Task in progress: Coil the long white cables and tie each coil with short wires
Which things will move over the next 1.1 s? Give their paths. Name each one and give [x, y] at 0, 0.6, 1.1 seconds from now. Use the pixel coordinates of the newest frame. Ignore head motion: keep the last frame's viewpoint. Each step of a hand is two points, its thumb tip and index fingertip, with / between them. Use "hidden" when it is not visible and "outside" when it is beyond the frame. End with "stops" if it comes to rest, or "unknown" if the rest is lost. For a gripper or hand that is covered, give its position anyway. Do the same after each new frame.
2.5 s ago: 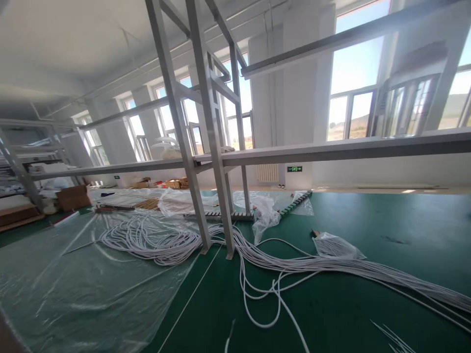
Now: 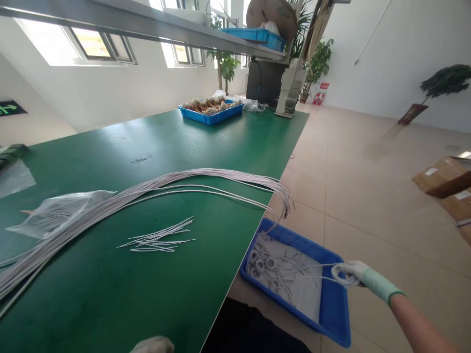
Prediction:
long white cable: [199, 191] [199, 191] [228, 195]
right hand: [333, 261]/[337, 268] [272, 239]/[274, 237] [245, 209]/[242, 199]

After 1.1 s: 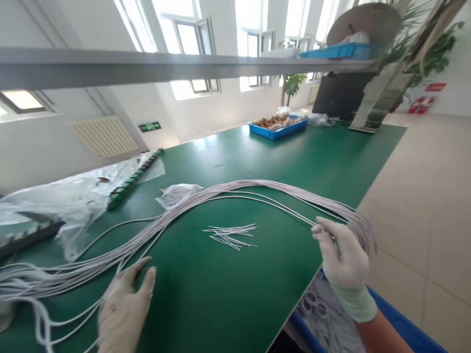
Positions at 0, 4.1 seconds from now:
long white cable: [283, 209] [177, 310]
right hand: [319, 232]/[315, 220] outside

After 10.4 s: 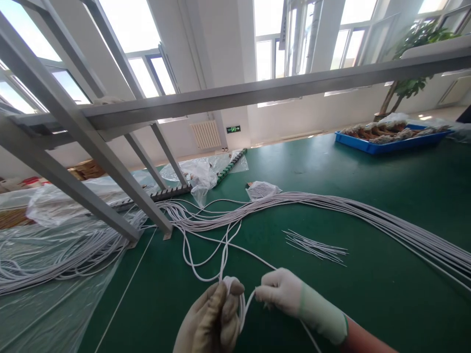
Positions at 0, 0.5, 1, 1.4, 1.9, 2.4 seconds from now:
long white cable: [237, 299] [239, 290] [229, 316] [238, 308] [227, 293] [231, 322]
right hand: [251, 295]/[264, 309] [238, 309]/[239, 319] [240, 275]/[248, 289] [237, 303]/[241, 304] [236, 329]/[236, 335] [246, 265]/[252, 275]

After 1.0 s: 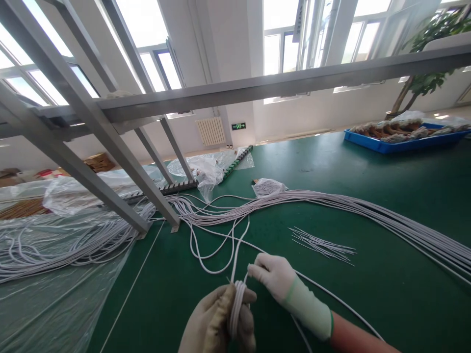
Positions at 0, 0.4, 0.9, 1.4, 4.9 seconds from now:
long white cable: [237, 306] [246, 299] [235, 284] [241, 311] [207, 291]
right hand: [247, 268]/[255, 282] [245, 294]/[249, 296] [243, 319]/[242, 325] [253, 258]/[260, 268] [245, 303]/[234, 300]

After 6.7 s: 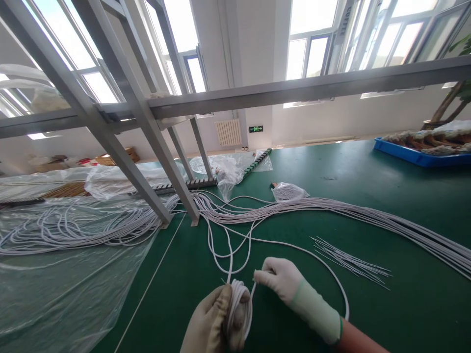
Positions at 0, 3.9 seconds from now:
long white cable: [240, 307] [259, 308]
left hand: [235, 282]/[237, 299] [249, 292]/[245, 289]
right hand: [251, 275]/[260, 284] [274, 315]/[268, 289]

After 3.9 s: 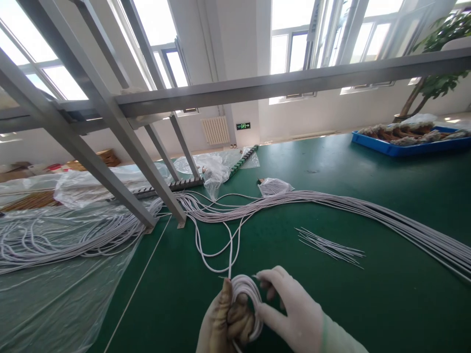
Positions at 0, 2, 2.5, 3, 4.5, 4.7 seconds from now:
long white cable: [247, 302] [248, 294] [259, 297] [263, 307] [262, 303] [264, 307]
left hand: [236, 288]/[233, 285] [232, 276]/[234, 283] unknown
right hand: [259, 306]/[254, 283] [283, 302]/[269, 294] [266, 294]/[260, 270] [258, 312]/[253, 288] [254, 288]/[253, 282] [254, 292]/[251, 288]

